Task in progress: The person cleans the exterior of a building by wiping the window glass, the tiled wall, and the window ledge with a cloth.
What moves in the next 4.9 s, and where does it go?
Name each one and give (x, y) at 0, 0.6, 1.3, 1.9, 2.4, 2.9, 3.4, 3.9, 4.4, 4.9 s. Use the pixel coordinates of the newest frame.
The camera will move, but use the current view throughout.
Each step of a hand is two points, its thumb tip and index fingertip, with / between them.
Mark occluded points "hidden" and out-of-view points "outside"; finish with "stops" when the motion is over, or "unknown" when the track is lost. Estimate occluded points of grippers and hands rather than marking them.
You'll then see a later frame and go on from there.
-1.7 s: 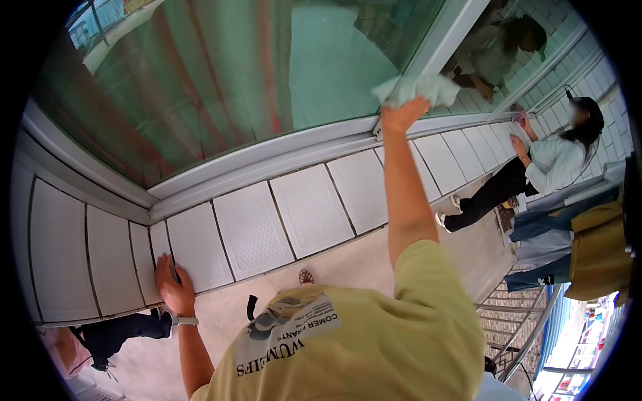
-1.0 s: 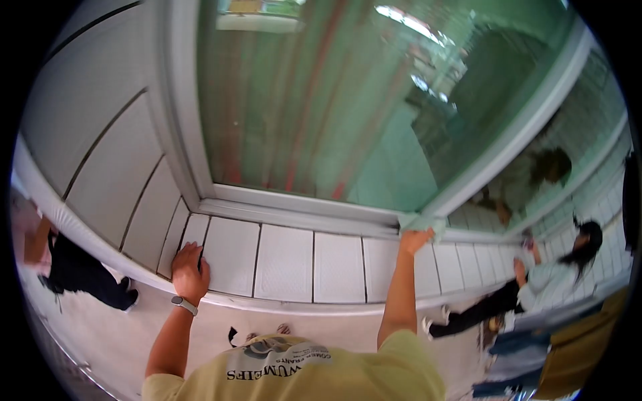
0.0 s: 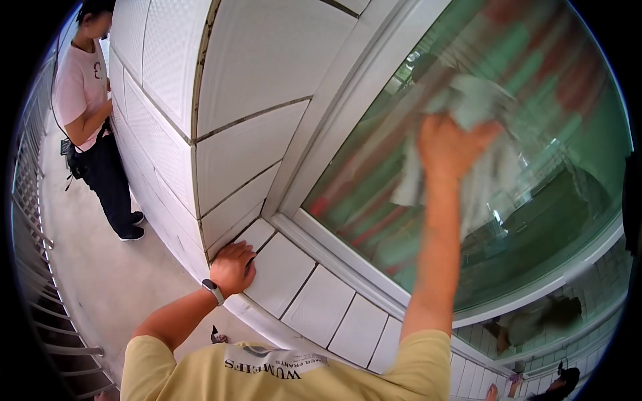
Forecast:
light green cloth: (461, 135) (422, 164) (473, 294) (444, 285) (330, 231) (364, 287) (416, 345) (319, 296) (289, 287) (358, 337)
right hand: (441, 116)/(463, 107) (404, 148)/(415, 128) (484, 280)/(498, 276) (457, 267)/(463, 268) (312, 235)/(315, 226) (355, 291)/(356, 275) (404, 340)/(407, 339) (286, 295)/(306, 279) (254, 285)/(264, 270) (338, 330)/(345, 320)

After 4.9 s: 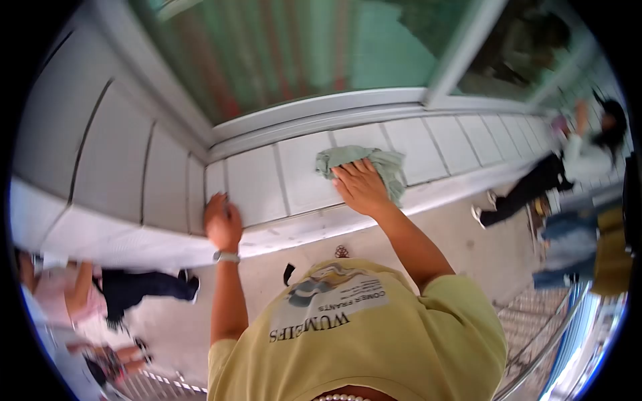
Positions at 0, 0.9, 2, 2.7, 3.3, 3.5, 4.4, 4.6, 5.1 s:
light green cloth: (363, 167) (392, 163) (388, 166) (364, 174) (277, 194) (277, 194) (230, 190) (233, 211) (228, 216)
left hand: (229, 202)/(225, 195) (231, 202)/(227, 196) (228, 204)/(226, 201) (231, 202)/(228, 195) (232, 203)/(226, 192) (220, 200)/(218, 191) (245, 190)/(228, 175) (250, 212)/(234, 194) (244, 214)/(231, 199)
right hand: (338, 179)/(337, 165) (367, 167)/(366, 160) (369, 167)/(368, 160) (336, 173)/(336, 165) (399, 147)/(407, 136) unknown

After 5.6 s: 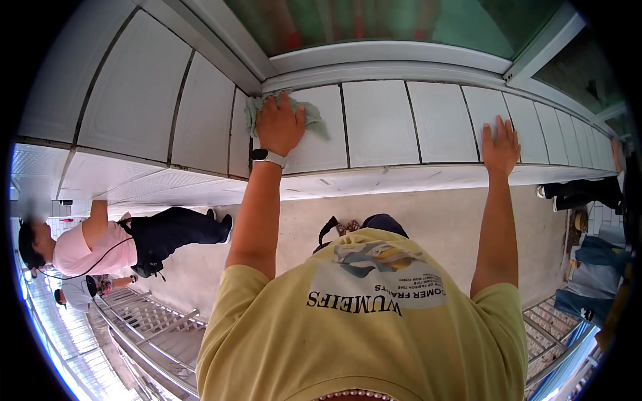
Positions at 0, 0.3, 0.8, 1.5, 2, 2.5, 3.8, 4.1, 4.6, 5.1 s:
light green cloth: (284, 113) (287, 120) (323, 147) (281, 151) (269, 112) (288, 86) (271, 151) (275, 157) (283, 153) (310, 146)
left hand: (301, 107)/(284, 93) (314, 121)/(299, 101) (360, 168)/(352, 139) (292, 155)/(288, 138) (259, 106)/(262, 97) (290, 79)/(287, 72) (295, 161)/(286, 140) (308, 168)/(295, 144) (316, 175)/(305, 148) (341, 174)/(340, 146)

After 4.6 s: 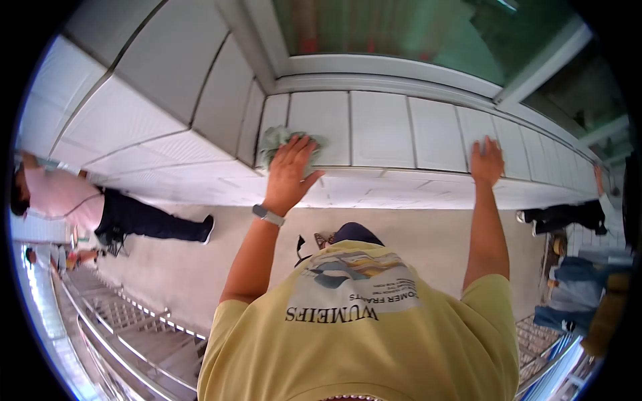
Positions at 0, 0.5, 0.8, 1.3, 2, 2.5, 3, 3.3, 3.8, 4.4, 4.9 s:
light green cloth: (289, 146) (315, 143) (365, 139) (400, 142) (410, 147) (399, 145) (398, 136) (404, 133) (409, 139) (406, 138) (473, 152)
left hand: (320, 169)/(315, 141) (345, 169)/(348, 142) (391, 170)/(400, 146) (421, 174)/(437, 157) (421, 165)/(429, 147) (364, 141)/(358, 120) (365, 143)/(360, 123) (366, 145)/(361, 124) (365, 147)/(361, 126) (367, 146)/(365, 134) (420, 152)/(421, 141)
right hand: (476, 141)/(489, 135) (477, 142)/(489, 136) (478, 142)/(491, 137) (479, 144)/(491, 139) (482, 146)/(492, 141) (476, 140)/(487, 136) (379, 147)/(380, 128) (388, 141)/(391, 123) (391, 148)/(394, 132) (390, 153)/(394, 140) (467, 159)/(470, 143)

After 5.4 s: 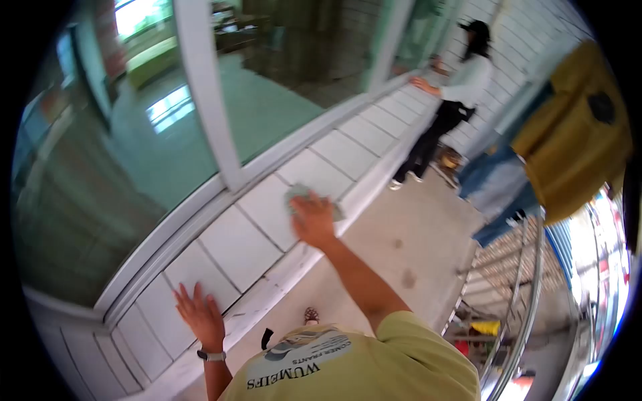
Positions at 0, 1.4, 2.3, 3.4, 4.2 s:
light green cloth: (310, 205) (252, 227) (355, 155) (360, 128) (355, 125)
left hand: (208, 297)/(196, 284) (211, 295)/(196, 283) (210, 295)/(198, 283) (210, 279)/(195, 279) (210, 281)/(195, 283)
right hand: (296, 217)/(295, 200) (245, 246)/(238, 231) (347, 159)/(351, 149) (346, 119)/(352, 115) (345, 123)/(350, 119)

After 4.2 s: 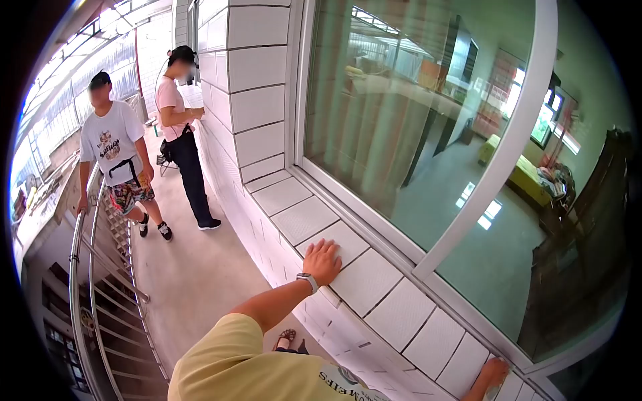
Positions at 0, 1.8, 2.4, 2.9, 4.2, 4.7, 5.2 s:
light green cloth: (497, 373) (482, 388) (484, 390) (483, 390) (464, 359) (490, 375) (411, 331)
right hand: (496, 360)/(502, 363) (480, 385)/(488, 387) (482, 384)/(491, 384) (480, 383)/(491, 382) (449, 353)/(460, 347) (486, 362)/(495, 362) (388, 328)/(400, 317)

